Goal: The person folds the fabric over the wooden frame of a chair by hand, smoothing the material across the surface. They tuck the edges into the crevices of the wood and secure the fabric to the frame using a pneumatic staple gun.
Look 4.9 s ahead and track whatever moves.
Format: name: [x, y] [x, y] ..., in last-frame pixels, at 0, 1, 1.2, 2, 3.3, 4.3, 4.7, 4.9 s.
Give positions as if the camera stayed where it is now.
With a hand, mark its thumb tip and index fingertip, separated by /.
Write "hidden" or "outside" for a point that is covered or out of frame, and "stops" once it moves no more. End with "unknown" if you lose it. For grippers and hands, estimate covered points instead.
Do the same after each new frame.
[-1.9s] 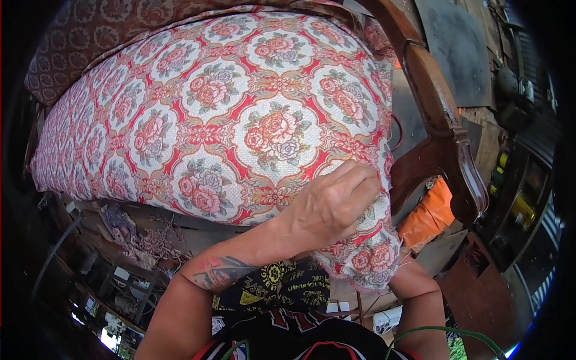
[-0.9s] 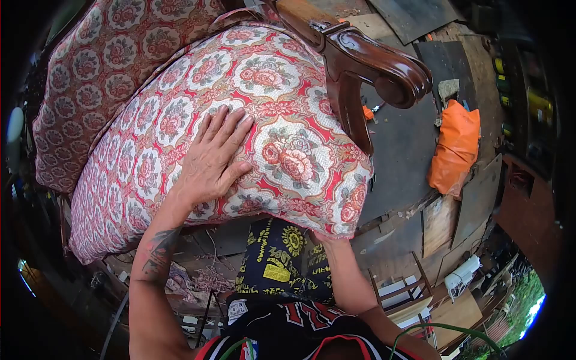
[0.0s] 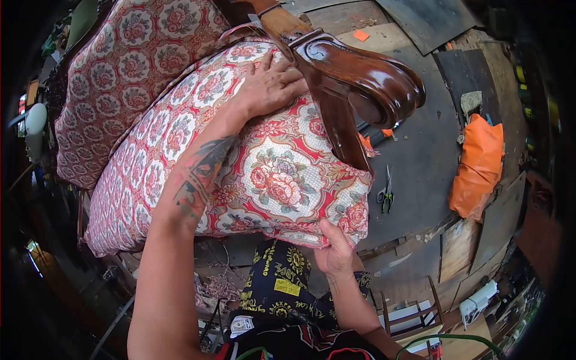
red and white floral upholstery fabric: [229, 153] [260, 177] [261, 175] [210, 151] [213, 151] [214, 148] [220, 145] [226, 142]
left hand: [301, 93]/[300, 81] [267, 110]/[272, 97] [273, 112]/[282, 97] [287, 118]/[295, 93] [313, 147]/[316, 116] [300, 165]/[322, 137] [314, 164]/[323, 134] [318, 163]/[321, 132]
right hand: [321, 221]/[325, 194] [310, 210]/[315, 195] [320, 206]/[326, 187] [323, 211]/[333, 195] [285, 187]/[318, 154] [294, 188]/[320, 161] [299, 194]/[323, 171] [318, 209]/[343, 195]

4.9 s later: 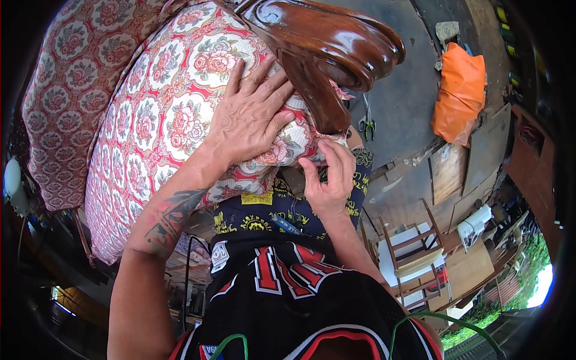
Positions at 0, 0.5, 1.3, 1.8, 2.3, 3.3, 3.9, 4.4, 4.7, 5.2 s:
red and white floral upholstery fabric: [192, 117] [199, 125] [199, 125] [185, 126] [190, 119] [213, 115] [218, 114] [228, 119] [225, 119] [215, 118]
left hand: [291, 113]/[289, 80] [299, 119]/[289, 83] [311, 115]/[289, 73] [267, 120]/[261, 67] [284, 131]/[285, 85] [281, 131]/[281, 90] [274, 130]/[269, 91] [274, 126]/[269, 88] [273, 127]/[273, 90] [294, 141]/[298, 112]
right hand: [301, 158]/[323, 141] [326, 158]/[330, 156] [317, 141]/[320, 144] [315, 139]/[322, 147] [331, 138]/[325, 139] [323, 139]/[313, 137] [316, 161]/[329, 155] [313, 155]/[320, 145] [319, 147]/[316, 140] [316, 142]/[311, 144]

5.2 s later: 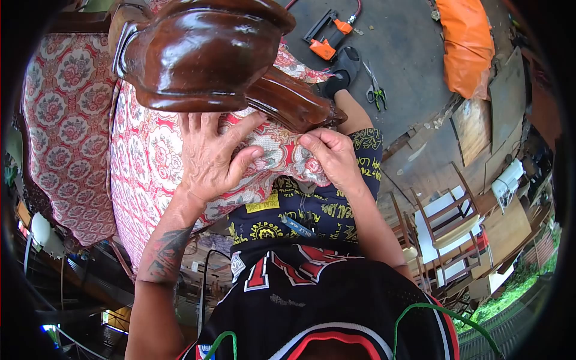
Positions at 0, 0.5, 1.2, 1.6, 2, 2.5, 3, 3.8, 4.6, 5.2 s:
red and white floral upholstery fabric: [180, 148] [182, 146] [189, 144] [189, 144] [181, 146] [174, 153] [174, 143] [168, 149] [176, 145] [210, 74]
left hand: [264, 151]/[262, 116] [266, 148]/[262, 117] [262, 146]/[259, 117] [263, 148]/[256, 114] [272, 148]/[230, 89] [245, 130]/[223, 84] [262, 142]/[264, 119] [213, 132]/[218, 87] [222, 105]/[229, 73] [240, 90]/[256, 60]
right hand: [301, 139]/[297, 140] [301, 144]/[302, 142] [305, 146]/[304, 148] [300, 141]/[298, 153] [305, 136]/[307, 142] [307, 134]/[312, 139] [312, 134]/[314, 139] [311, 133]/[318, 141] [312, 131]/[320, 140] [304, 142]/[306, 145]

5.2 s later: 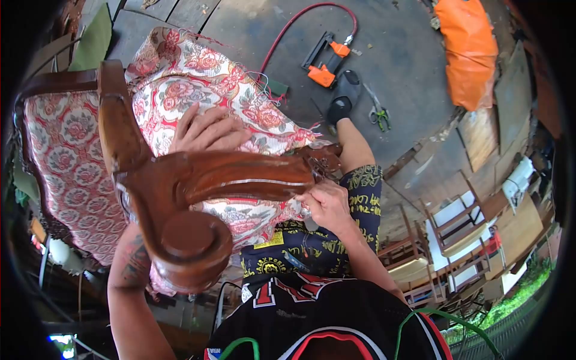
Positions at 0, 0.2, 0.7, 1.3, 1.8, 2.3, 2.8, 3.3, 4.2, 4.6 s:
red and white floral upholstery fabric: [207, 144] [210, 139] [208, 132] [203, 145] [199, 148] [178, 195] [184, 202] [181, 208] [202, 211] [205, 211]
left hand: [236, 161]/[246, 132] [238, 160]/[252, 137] [277, 156]/[284, 137] [179, 80]/[181, 62] [203, 121]/[210, 100] [162, 109]/[158, 93] [212, 149]/[201, 132] [246, 205]/[224, 166] [260, 210]/[284, 196] [266, 215]/[290, 199]
right hand: [300, 197]/[303, 198] [300, 197]/[306, 198] [301, 199]/[310, 201] [303, 198]/[309, 201] [304, 197]/[311, 203] [303, 189]/[310, 193] [308, 189]/[314, 192] [306, 192]/[310, 192] [305, 192]/[306, 190] [306, 191]/[305, 191]

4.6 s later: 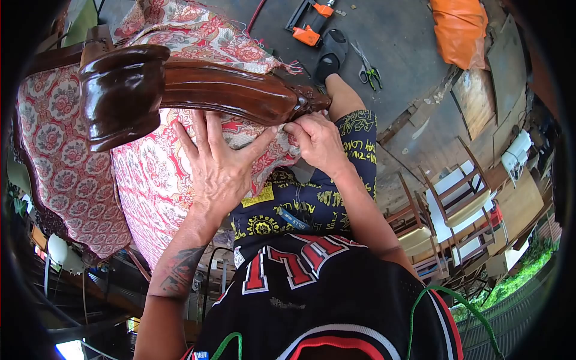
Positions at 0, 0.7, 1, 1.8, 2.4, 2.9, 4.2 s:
red and white floral upholstery fabric: [180, 153] [163, 168] [171, 156] [171, 163] [177, 156] [195, 155] [183, 162]
left hand: [246, 153]/[271, 131] [214, 149]/[206, 112] [242, 129]/[195, 97] [195, 129]/[181, 99] [255, 129]/[214, 98] [269, 132]/[219, 108] [279, 129]/[206, 110]
right hand: [291, 128]/[290, 129] [295, 121]/[299, 121] [298, 121]/[299, 121] [296, 119]/[303, 125] [289, 133]/[296, 127] [286, 134]/[283, 132] [292, 120]/[295, 122]

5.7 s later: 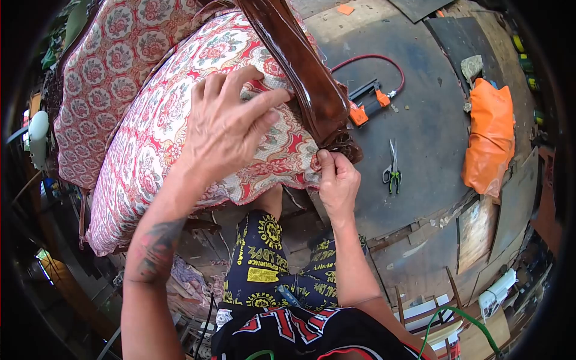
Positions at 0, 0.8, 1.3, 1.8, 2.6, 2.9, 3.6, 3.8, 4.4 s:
red and white floral upholstery fabric: [198, 130] [219, 113] [217, 111] [219, 115] [200, 87] [203, 77] [200, 71] [206, 82] [209, 98]
left hand: [273, 121]/[279, 91] [270, 123]/[282, 88] [262, 122]/[295, 104] [275, 112]/[292, 99] [279, 113]/[257, 116] [269, 91]/[259, 113] [238, 79]/[241, 71] [263, 120]/[263, 83] [258, 111]/[274, 91]
right hand: [321, 151]/[319, 157] [286, 193]/[303, 195] [270, 196]/[288, 198] [305, 188]/[319, 190] [229, 180]/[254, 177] [244, 152]/[264, 149] [280, 134]/[254, 143] [337, 163]/[307, 167] [327, 175]/[336, 178]

